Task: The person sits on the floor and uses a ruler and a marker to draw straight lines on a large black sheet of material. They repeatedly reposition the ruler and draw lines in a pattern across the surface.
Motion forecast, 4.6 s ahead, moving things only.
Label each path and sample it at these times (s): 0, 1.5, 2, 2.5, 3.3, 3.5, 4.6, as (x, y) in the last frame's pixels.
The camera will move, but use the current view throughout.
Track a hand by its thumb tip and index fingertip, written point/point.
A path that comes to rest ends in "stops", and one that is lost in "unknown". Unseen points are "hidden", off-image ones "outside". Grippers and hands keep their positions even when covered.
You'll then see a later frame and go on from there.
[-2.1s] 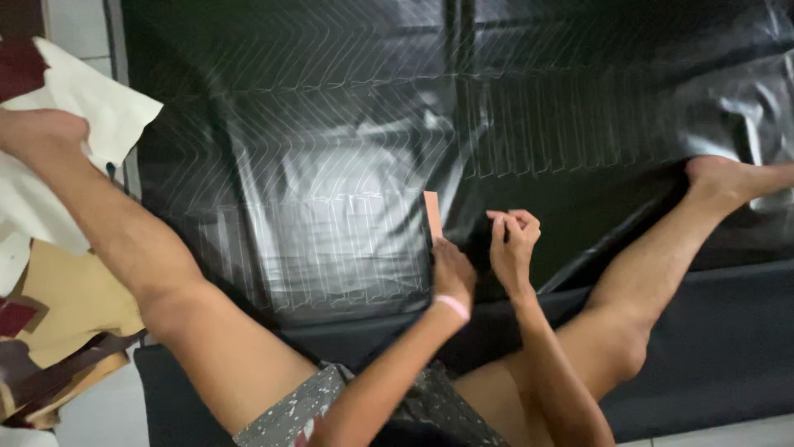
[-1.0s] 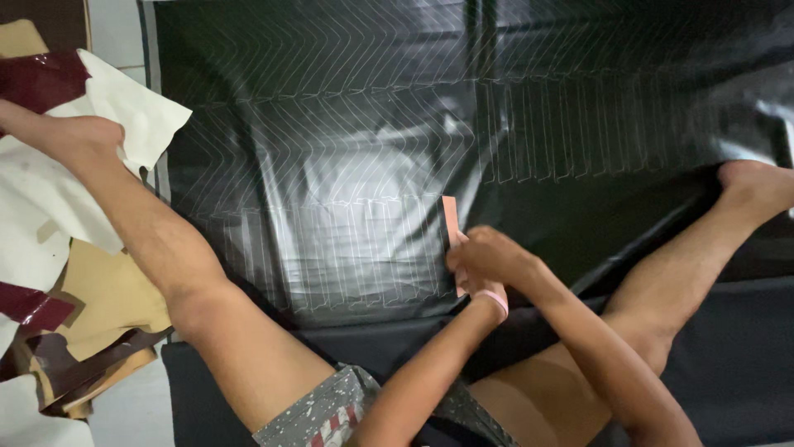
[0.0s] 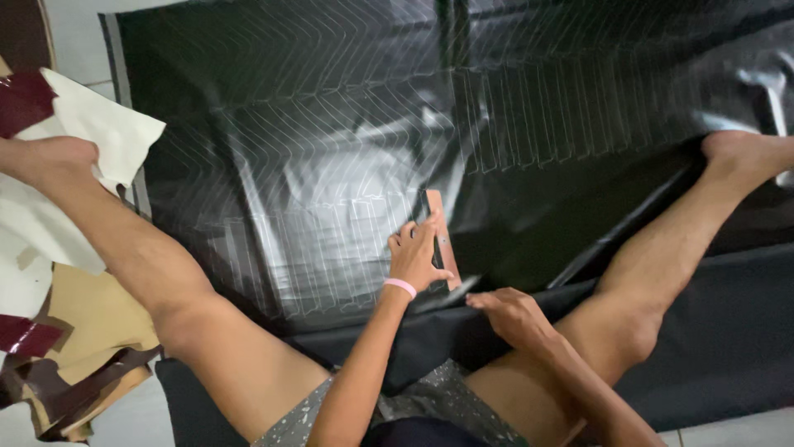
pink strip ruler template: (443, 240) (452, 236) (449, 235) (447, 234) (454, 231) (454, 218) (462, 236)
thin marker pen: (478, 299) (523, 251) (521, 250) (521, 249) (459, 186) (466, 190) (477, 236)
left hand: (451, 279)/(436, 221) (447, 274)/(440, 222) (450, 274)/(441, 220) (449, 273)/(442, 238) (480, 247)/(468, 233) (472, 234)/(451, 214) (468, 278)/(453, 205)
right hand: (484, 303)/(470, 294) (462, 286)/(460, 237) (457, 288)/(457, 238) (461, 268)/(467, 226) (463, 197)/(453, 195) (473, 190)/(461, 187) (494, 242)/(479, 235)

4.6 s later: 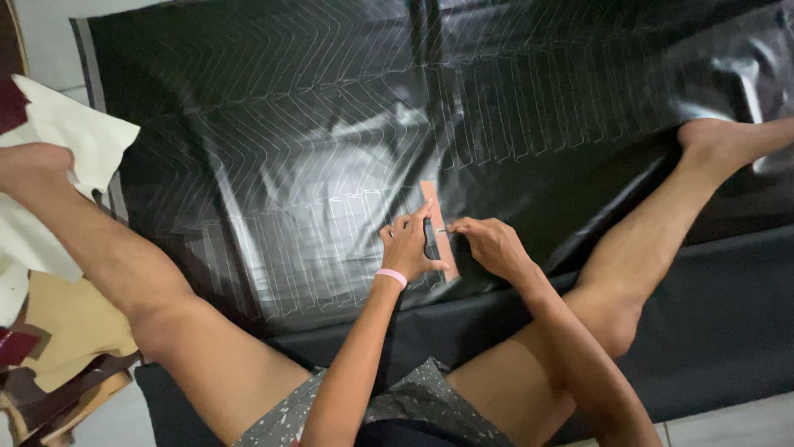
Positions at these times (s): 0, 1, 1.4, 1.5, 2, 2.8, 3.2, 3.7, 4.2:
pink strip ruler template: (439, 231) (447, 227) (446, 227) (448, 228) (446, 225) (450, 224) (446, 212) (456, 223) (459, 225)
thin marker pen: (453, 230) (521, 232) (520, 233) (521, 234) (520, 231) (477, 197) (454, 178) (488, 272) (484, 229)
left hand: (448, 273)/(428, 200) (449, 263)/(436, 211) (451, 263)/(436, 212) (450, 263)/(436, 212) (452, 265)/(435, 220) (479, 248)/(468, 232) (464, 233)/(458, 226) (466, 260)/(450, 210) (469, 263)/(449, 198)
right hand: (470, 235)/(454, 229) (462, 272)/(455, 222) (460, 274)/(454, 223) (460, 274)/(453, 223) (463, 265)/(459, 219) (454, 214)/(448, 213) (460, 174)/(452, 176) (505, 282)/(485, 269) (496, 233)/(481, 227)

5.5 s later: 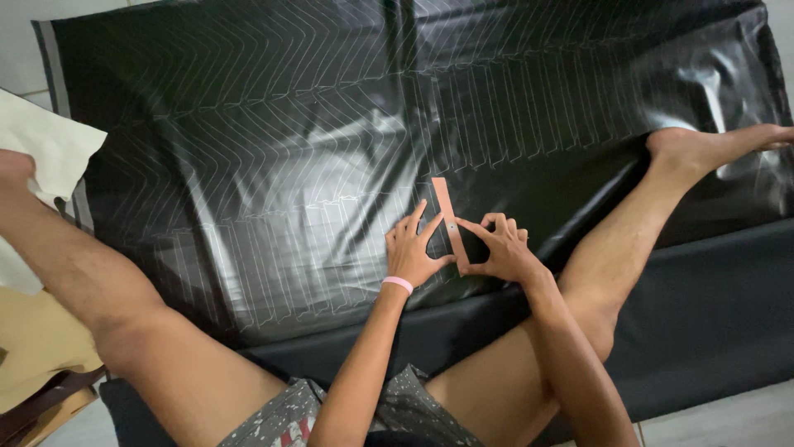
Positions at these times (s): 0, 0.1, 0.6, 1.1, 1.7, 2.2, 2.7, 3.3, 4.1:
thin marker pen: hidden hidden hidden hidden hidden (454, 172) (471, 267) (469, 264) (456, 248)
left hand: (453, 262)/(442, 215) (453, 263)/(442, 215) (452, 263)/(440, 215) (489, 246)/(486, 244) (476, 246)/(467, 234) (453, 258)/(444, 216) (452, 255)/(439, 207) (448, 255)/(432, 194) (445, 270)/(440, 222)
right hand: (464, 276)/(459, 223) (464, 276)/(458, 224) (462, 275)/(458, 223) (457, 260)/(461, 263) (452, 184)/(444, 186) (464, 171)/(455, 172) (492, 280)/(471, 271) (484, 274)/(465, 267) (469, 251)/(455, 244)

